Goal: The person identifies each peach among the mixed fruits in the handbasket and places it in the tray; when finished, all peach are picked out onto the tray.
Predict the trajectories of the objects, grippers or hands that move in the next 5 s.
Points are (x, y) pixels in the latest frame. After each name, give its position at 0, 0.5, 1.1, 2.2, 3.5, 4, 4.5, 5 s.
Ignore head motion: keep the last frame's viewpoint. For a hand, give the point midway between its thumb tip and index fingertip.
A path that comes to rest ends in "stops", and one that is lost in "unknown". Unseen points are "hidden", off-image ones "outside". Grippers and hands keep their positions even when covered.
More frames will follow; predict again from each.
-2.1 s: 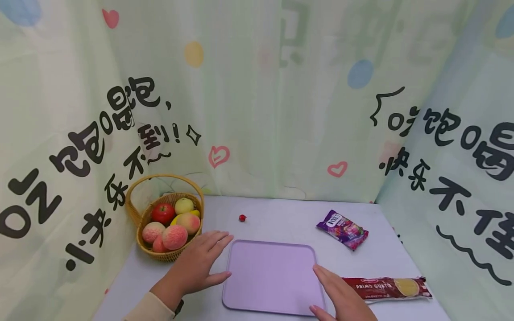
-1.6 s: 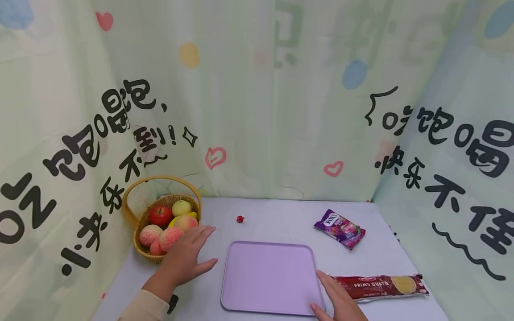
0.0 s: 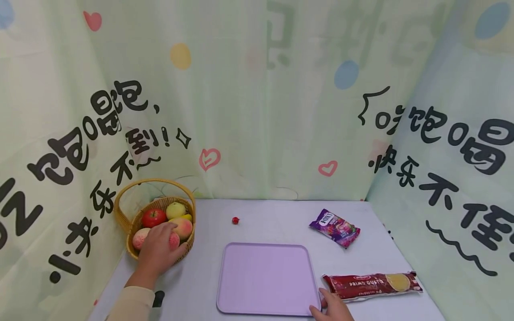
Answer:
pink peach: (170, 240) (169, 240) (169, 240) (173, 239) (210, 246) (219, 248) (226, 250) (229, 250)
left hand: (190, 234) (185, 236) (184, 238) (187, 233) (224, 242) (232, 244) (238, 245) (241, 247)

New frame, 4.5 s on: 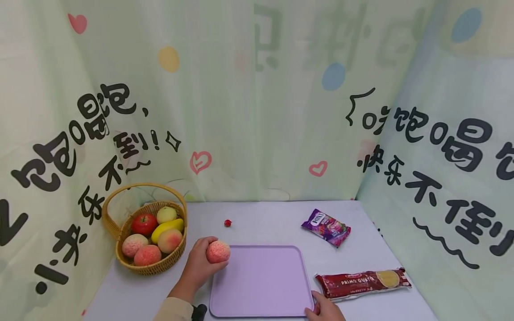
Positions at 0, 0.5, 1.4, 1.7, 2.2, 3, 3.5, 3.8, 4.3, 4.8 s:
pink peach: (218, 252) (222, 253) (228, 255) stops
left hand: (230, 248) (234, 249) (240, 252) (239, 253) (238, 253) (224, 248) (212, 241) (201, 235) (188, 229) (185, 233)

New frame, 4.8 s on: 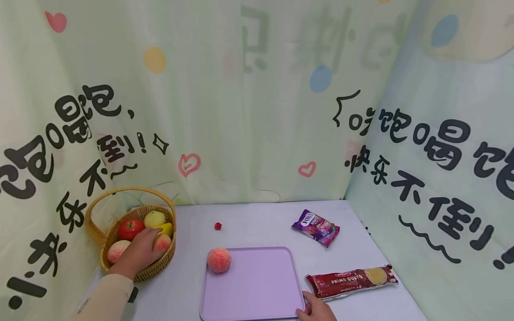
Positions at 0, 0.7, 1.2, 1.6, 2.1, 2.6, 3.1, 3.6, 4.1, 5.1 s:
yellow peach with pink blush: (161, 243) (160, 245) (160, 244) (159, 240) (158, 236) (174, 234) (192, 235) (212, 240) (230, 246) (253, 257)
left hand: (174, 237) (174, 241) (172, 240) (170, 236) (169, 233) (187, 232) (205, 234) (223, 238) (240, 245) (260, 254)

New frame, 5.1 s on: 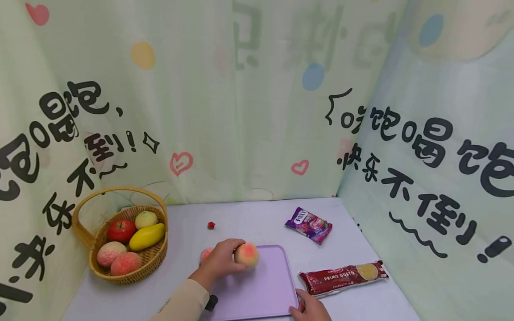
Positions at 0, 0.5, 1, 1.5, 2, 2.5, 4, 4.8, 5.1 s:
left hand: (254, 253) (256, 254) (258, 254) (260, 254) (259, 252) (237, 260) (160, 243) (143, 250) (145, 253)

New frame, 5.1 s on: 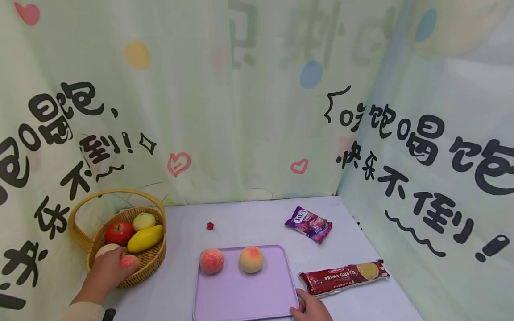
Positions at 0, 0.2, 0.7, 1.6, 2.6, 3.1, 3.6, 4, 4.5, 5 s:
pink peach: (127, 263) (127, 263) (128, 263) (132, 253) (146, 248) (159, 255) (177, 267) (191, 274) (198, 284) (204, 293)
left hand: (144, 255) (144, 256) (144, 258) (147, 244) (160, 243) (177, 248) (193, 261) (206, 268) (214, 278) (219, 288)

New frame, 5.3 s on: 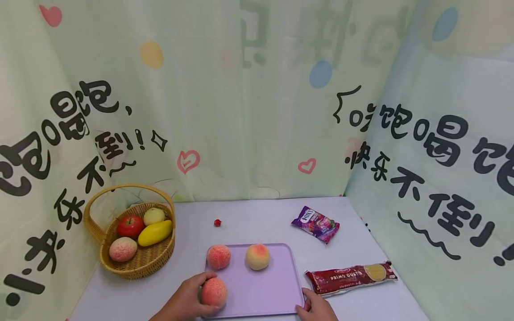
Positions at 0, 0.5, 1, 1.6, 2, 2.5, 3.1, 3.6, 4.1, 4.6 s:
left hand: (228, 288) (231, 295) (229, 296) (216, 282) (202, 263) (184, 243) (164, 233) (153, 234) (147, 238) (143, 244)

